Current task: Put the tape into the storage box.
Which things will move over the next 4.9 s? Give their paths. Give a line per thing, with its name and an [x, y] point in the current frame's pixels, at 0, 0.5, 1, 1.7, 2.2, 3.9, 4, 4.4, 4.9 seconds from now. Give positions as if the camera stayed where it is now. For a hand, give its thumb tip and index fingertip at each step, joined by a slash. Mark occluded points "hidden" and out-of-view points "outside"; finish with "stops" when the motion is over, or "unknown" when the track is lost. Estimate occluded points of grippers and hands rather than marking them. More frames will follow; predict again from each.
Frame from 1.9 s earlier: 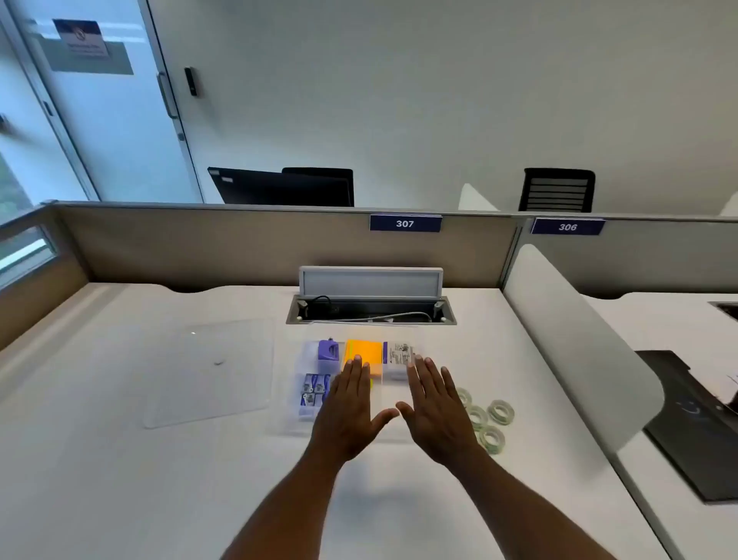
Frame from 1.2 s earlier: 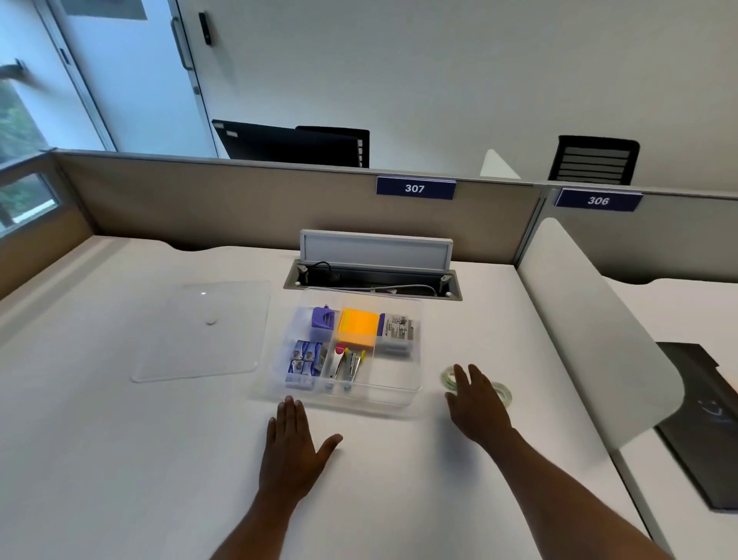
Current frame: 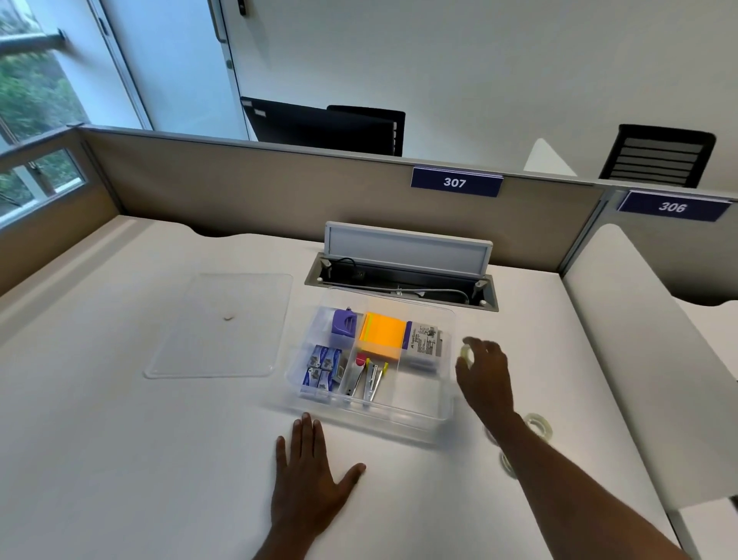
clear tape roll: [466, 356] [409, 381] [406, 402] stops
clear tape roll: [509, 464] [509, 464] [509, 464] [509, 464] [509, 464] [509, 464] [509, 464] [509, 464] [467, 425]
right hand: [464, 363]/[466, 343] [408, 386]/[402, 363] [487, 386]/[489, 374] [488, 425]/[483, 411] [416, 376]/[411, 366] [403, 380]/[406, 358] [435, 361]/[435, 345] [497, 424]/[508, 421] [514, 421]/[495, 431]

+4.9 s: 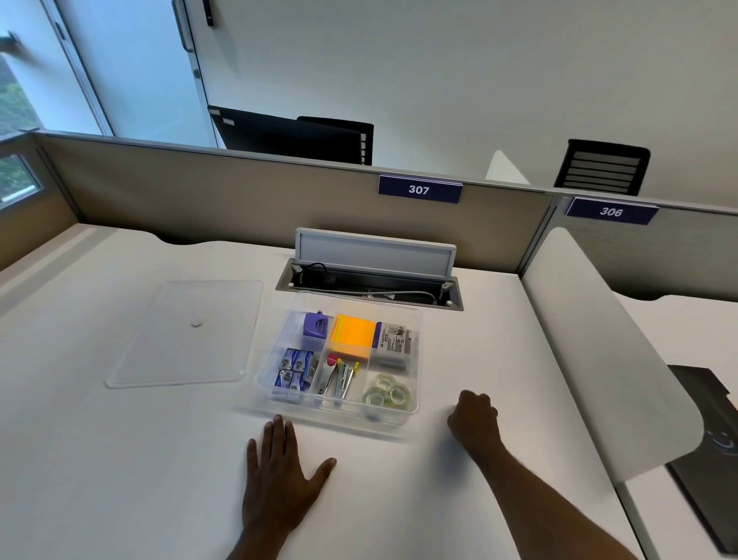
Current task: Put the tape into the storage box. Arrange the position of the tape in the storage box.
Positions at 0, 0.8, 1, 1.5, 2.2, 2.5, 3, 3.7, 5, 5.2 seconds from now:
clear tape roll: [435, 419] [382, 372] stops
right hand: [477, 410]/[460, 420] [390, 365]/[385, 344] [394, 360]/[393, 351] [385, 383]/[384, 367] [384, 387]/[387, 372] [385, 390]/[387, 372] [382, 381]/[385, 364] stops

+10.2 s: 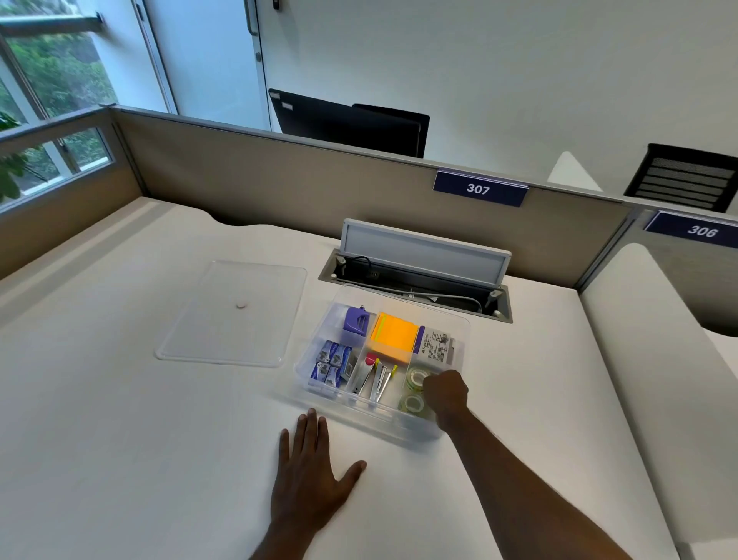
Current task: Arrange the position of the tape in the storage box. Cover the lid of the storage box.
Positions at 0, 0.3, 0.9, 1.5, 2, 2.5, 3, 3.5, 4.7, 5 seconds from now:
clear plastic lid: [236, 312] [236, 312] [236, 312] [236, 312] [236, 312] [236, 312] [236, 312] [231, 306] [300, 187] [338, 242]
left hand: [362, 459]/[320, 415] [362, 460]/[320, 414] [363, 458]/[320, 410] [362, 458]/[320, 413] [362, 458]/[320, 413] [362, 458]/[319, 413] [253, 377]/[253, 371] [187, 334]/[161, 337] [245, 219]/[284, 239] [270, 220]/[294, 244]
right hand: [427, 384]/[432, 378] [427, 383]/[438, 379] [426, 380]/[437, 378] [415, 379]/[427, 377] [422, 385]/[431, 381] [422, 371]/[431, 364] [325, 313]/[319, 330] [274, 332]/[282, 331] [354, 215]/[353, 215] [392, 255]/[395, 246]

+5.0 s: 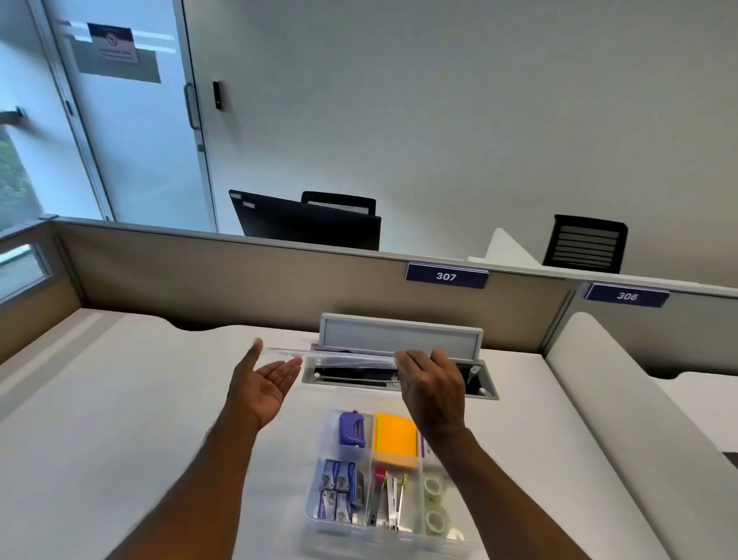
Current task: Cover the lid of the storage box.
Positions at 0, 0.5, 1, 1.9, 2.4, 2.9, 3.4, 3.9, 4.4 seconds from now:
clear plastic lid: [340, 357] [388, 376] [397, 426] [398, 467] stops
left hand: [265, 341]/[288, 360] [314, 409]/[323, 402] [318, 424]/[316, 451] [310, 485]/[319, 509] [308, 485]/[308, 486] [312, 479]/[319, 486] [325, 428]/[321, 423] [330, 396]/[327, 421] [330, 398]/[325, 419]
right hand: [400, 366]/[401, 357] [471, 388]/[465, 395] [476, 436]/[472, 424] [485, 490]/[481, 462] [484, 499]/[485, 469] [482, 499]/[483, 470] [463, 458]/[471, 450] [471, 418]/[461, 424] [467, 416]/[457, 423]

